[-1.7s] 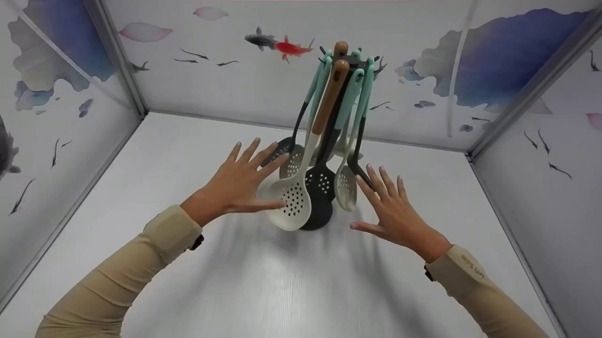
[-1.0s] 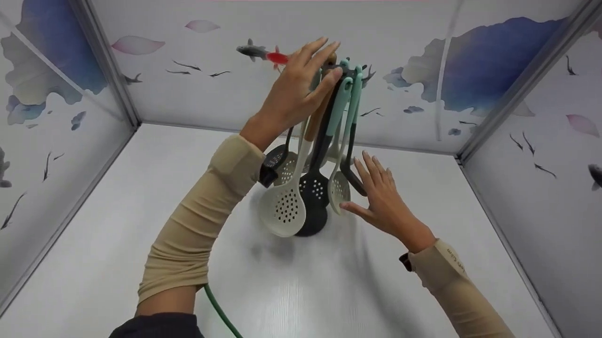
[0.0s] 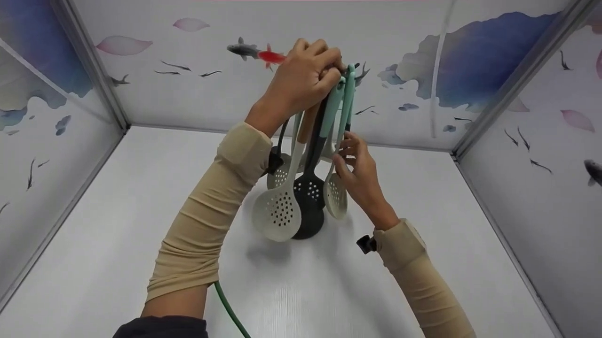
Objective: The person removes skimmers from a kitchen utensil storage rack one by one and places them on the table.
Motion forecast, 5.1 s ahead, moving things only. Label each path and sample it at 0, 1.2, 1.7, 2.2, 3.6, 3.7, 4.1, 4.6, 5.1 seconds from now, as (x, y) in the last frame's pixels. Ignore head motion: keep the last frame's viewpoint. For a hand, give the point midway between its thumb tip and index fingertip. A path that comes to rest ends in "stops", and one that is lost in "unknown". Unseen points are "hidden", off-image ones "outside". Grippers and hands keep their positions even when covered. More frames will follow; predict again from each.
beige skimmer with teal handle: (334, 165) (338, 168) (351, 174) (363, 197) (356, 217) stops
black skimmer with teal handle: (317, 153) (317, 153) (317, 153) (317, 153) (317, 153) (317, 153) (317, 153) (320, 156) (340, 163)
right hand: (343, 146) (343, 161) (355, 170) (366, 189) (361, 211) (362, 204) (355, 161) (326, 166) (341, 175)

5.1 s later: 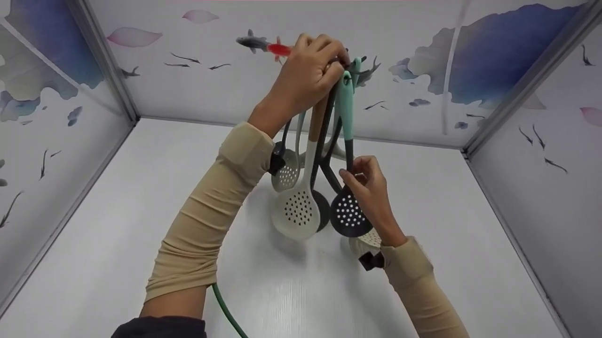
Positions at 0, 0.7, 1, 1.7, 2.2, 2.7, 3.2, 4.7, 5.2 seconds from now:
black skimmer with teal handle: (349, 158) (356, 161) (355, 166) (382, 170) (414, 188) (413, 210) (404, 214) stops
right hand: (349, 170) (359, 177) (357, 181) (382, 184) (414, 191) (417, 205) (410, 215) (339, 161) (336, 161)

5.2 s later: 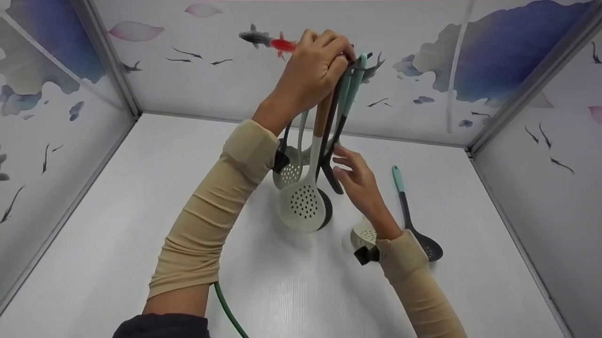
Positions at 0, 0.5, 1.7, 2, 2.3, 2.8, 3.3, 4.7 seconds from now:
black skimmer with teal handle: (337, 136) (338, 137) (380, 141) (409, 155) (431, 179) (443, 204) (447, 215) (440, 223)
right hand: (338, 158) (342, 152) (372, 161) (406, 171) (433, 187) (447, 211) (452, 220) (421, 194)

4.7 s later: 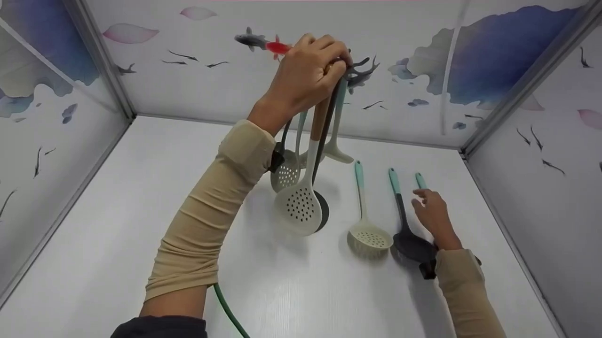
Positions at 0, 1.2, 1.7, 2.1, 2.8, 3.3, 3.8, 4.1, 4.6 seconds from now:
white skimmer with wooden handle: (311, 156) (314, 164) (321, 164) (333, 165) (401, 174) (452, 181) (481, 200) (488, 207) (478, 221)
right hand: (416, 196) (314, 180) (323, 183) (336, 184) (398, 184) (452, 189) (485, 210) (489, 216) (483, 229)

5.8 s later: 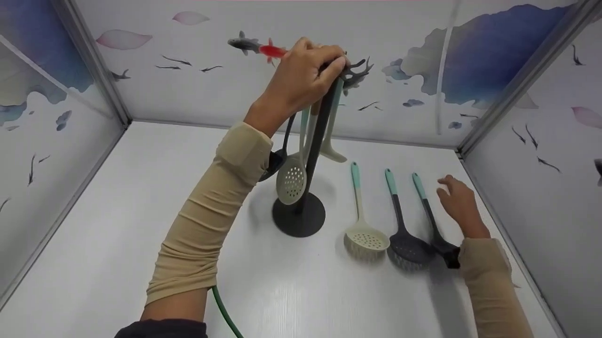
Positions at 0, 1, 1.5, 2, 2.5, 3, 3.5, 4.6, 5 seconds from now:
beige skimmer with teal handle: (302, 146) (302, 146) (302, 146) (302, 146) (303, 147) (302, 148) (290, 157) (248, 193) (250, 200)
left hand: (348, 67) (344, 64) (340, 60) (300, 127) (308, 145) (309, 147) (298, 154) (255, 183) (255, 190)
right hand: (441, 184) (340, 79) (345, 75) stops

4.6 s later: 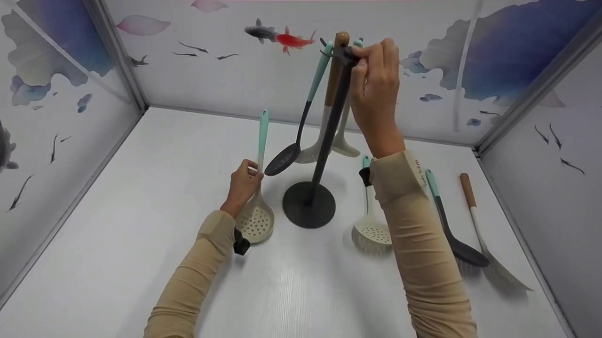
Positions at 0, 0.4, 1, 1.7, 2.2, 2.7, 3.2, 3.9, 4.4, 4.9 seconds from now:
beige skimmer with teal handle: (259, 180) (260, 188) (260, 191) (258, 219) stops
black skimmer with teal handle: (303, 118) (303, 118) (303, 118) (303, 118) (301, 121) (298, 127) (298, 129) (287, 127) (255, 139) (225, 157)
left hand: (266, 171) (266, 179) (270, 186) (300, 133) (308, 131) (306, 134) (304, 134) (295, 129) (264, 137) (234, 153)

